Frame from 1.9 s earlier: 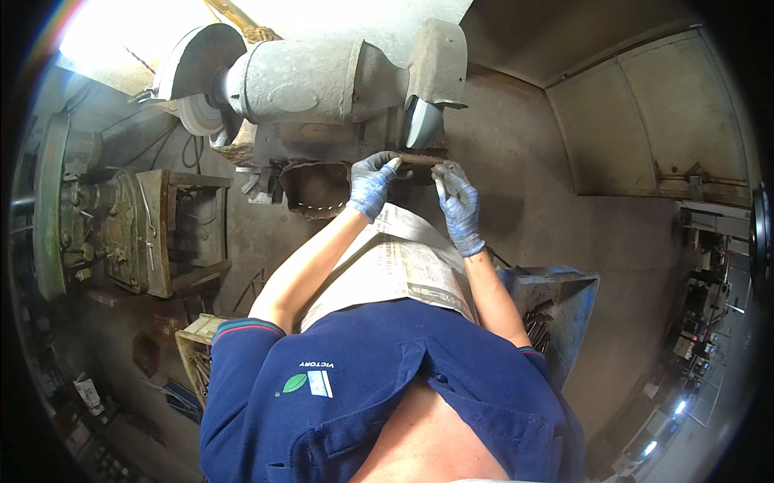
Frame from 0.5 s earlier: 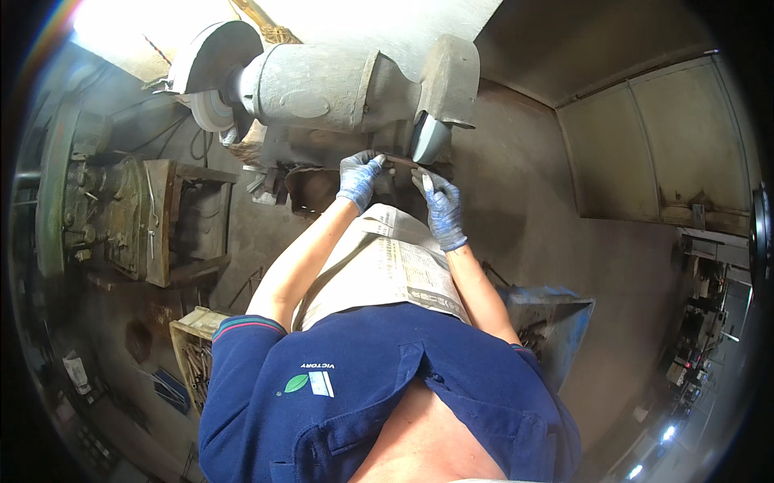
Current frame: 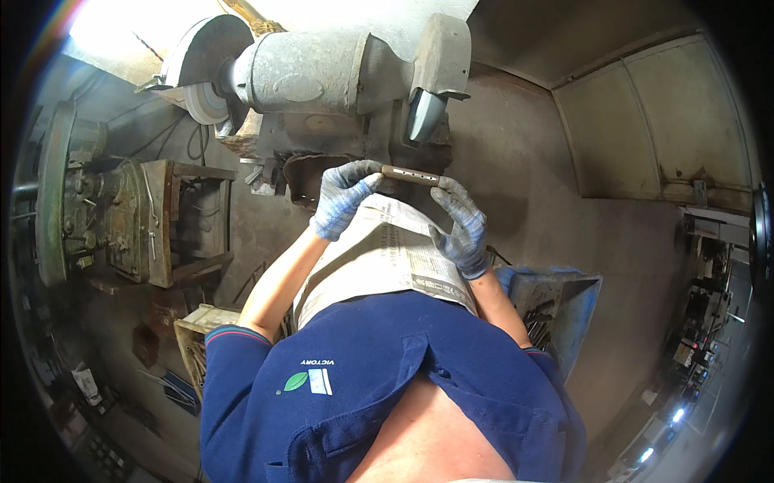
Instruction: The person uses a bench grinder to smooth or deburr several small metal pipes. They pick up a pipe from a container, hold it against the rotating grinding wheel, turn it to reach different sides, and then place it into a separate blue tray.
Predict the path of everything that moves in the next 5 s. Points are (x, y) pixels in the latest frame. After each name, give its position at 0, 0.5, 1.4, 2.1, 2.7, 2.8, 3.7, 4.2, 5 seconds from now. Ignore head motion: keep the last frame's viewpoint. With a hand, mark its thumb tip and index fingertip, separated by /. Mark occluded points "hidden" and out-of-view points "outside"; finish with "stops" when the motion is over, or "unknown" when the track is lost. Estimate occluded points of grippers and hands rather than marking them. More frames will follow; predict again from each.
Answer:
small rusty perforated metal pipe: (410, 175) (417, 173) (427, 151) (419, 150) (405, 160) (411, 174) (540, 340) hidden hidden
left hand: (377, 177)/(380, 171) (386, 164)/(387, 169) (407, 145)/(410, 145) (404, 140)/(406, 144) (378, 160)/(380, 158) (383, 174)/(384, 169) (363, 210)/(364, 207) (217, 297)/(218, 294) (243, 345)/(234, 347)
right hand: (426, 223)/(434, 191) (429, 216)/(437, 188) (445, 168)/(443, 160) (442, 163)/(436, 159) (425, 184)/(424, 168) (427, 207)/(431, 185) (541, 331)/(544, 331) (443, 232)/(439, 220) (419, 225)/(412, 215)

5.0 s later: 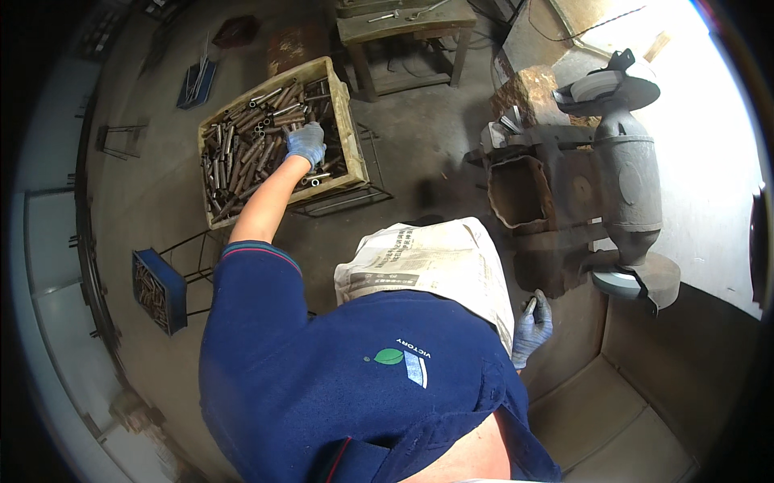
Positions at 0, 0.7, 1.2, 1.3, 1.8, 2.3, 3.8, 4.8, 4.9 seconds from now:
small rusty perforated metal pipe: hidden (402, 128) (556, 252) (562, 264) (577, 284) (581, 285) (579, 278) (583, 286) (586, 288)
left hand: (320, 143)/(313, 133) (383, 117)/(386, 114) (548, 229)/(551, 228) (557, 240)/(557, 239) (574, 262)/(573, 263) (579, 265)/(579, 266) (580, 261)/(579, 264) (587, 262)/(580, 264) (587, 264)/(582, 264)
right hand: (532, 301)/(537, 292) (526, 287)/(535, 274) (535, 281)/(558, 274) (544, 285)/(564, 282) (560, 306)/(575, 303) (566, 305)/(577, 302) (574, 298)/(572, 293) (558, 310)/(579, 306) (561, 311)/(580, 306)

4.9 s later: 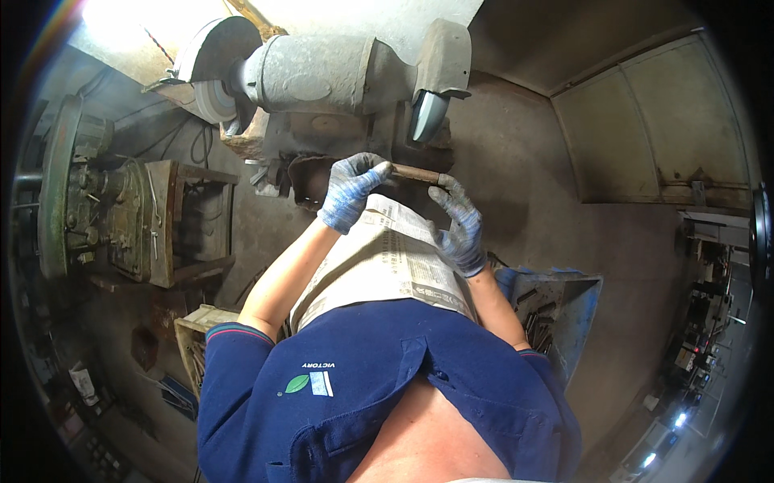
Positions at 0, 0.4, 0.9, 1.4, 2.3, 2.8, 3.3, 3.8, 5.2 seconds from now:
small rusty perforated metal pipe: (415, 174) (419, 160) (424, 151) (423, 151) (423, 179) (540, 307) hidden hidden hidden
left hand: (387, 165)/(389, 168) (395, 160)/(397, 158) (406, 146)/(408, 147) (404, 145)/(406, 147) (397, 175)/(400, 167) (378, 205)/(381, 200) (248, 272)/(251, 269) (225, 352)/(223, 354) (379, 212)/(382, 203)
right hand: (427, 217)/(432, 189) (437, 190)/(437, 173) (441, 170)/(440, 160) (443, 168)/(439, 161) (427, 222)/(439, 197) (528, 326)/(541, 320) (480, 244)/(481, 234) (438, 218)/(434, 210) (390, 253)/(393, 229)

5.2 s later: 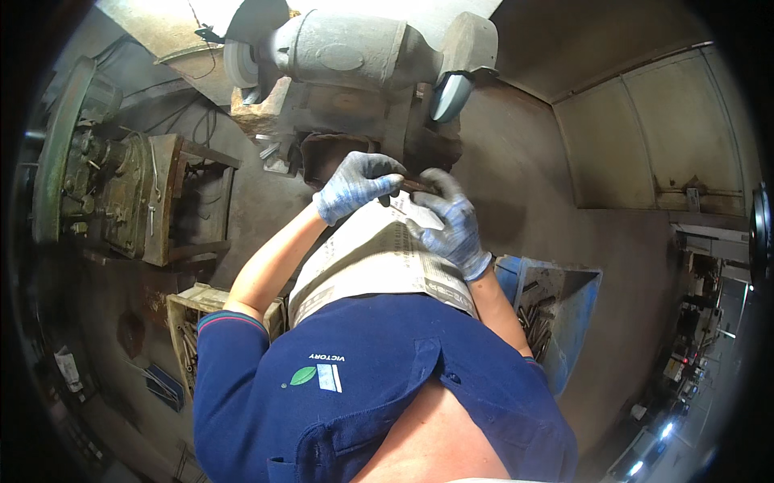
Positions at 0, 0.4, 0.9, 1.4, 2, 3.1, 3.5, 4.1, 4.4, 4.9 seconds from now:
small rusty perforated metal pipe: (417, 186) (436, 178) (427, 172) (431, 164) (437, 139) (426, 130) (430, 133) (430, 147) (435, 153) (435, 142)
left hand: (403, 178)/(404, 173) (400, 168)/(413, 169) (401, 163)/(410, 174) (411, 152)/(418, 167) (416, 137)/(419, 135) (410, 126)/(413, 127) (413, 128)/(416, 130) (400, 150)/(401, 146) (410, 139)/(410, 151) (413, 143)/(414, 137)
right hand: (411, 220)/(416, 197) (441, 199)/(428, 186) (428, 197)/(438, 181) (444, 182)/(441, 171) (458, 157)/(455, 148) (451, 144)/(443, 141) (456, 145)/(447, 144) (451, 176)/(449, 156) (447, 194)/(457, 165) (454, 172)/(455, 154)

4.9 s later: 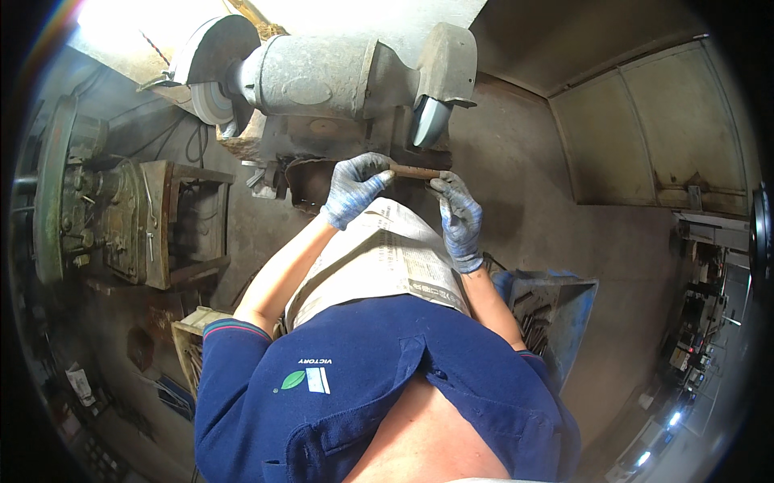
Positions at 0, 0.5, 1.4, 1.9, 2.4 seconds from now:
small rusty perforated metal pipe: (415, 171) (427, 157) (425, 157) (401, 151) (436, 210)
left hand: (391, 174)/(392, 166) (409, 156)/(411, 155) (407, 148)/(409, 151) (379, 150)/(381, 148) (407, 208)/(413, 196)
right hand: (435, 201)/(436, 183) (447, 176)/(445, 168) (446, 167)/(439, 165) (422, 173)/(417, 162) (442, 252)/(453, 227)

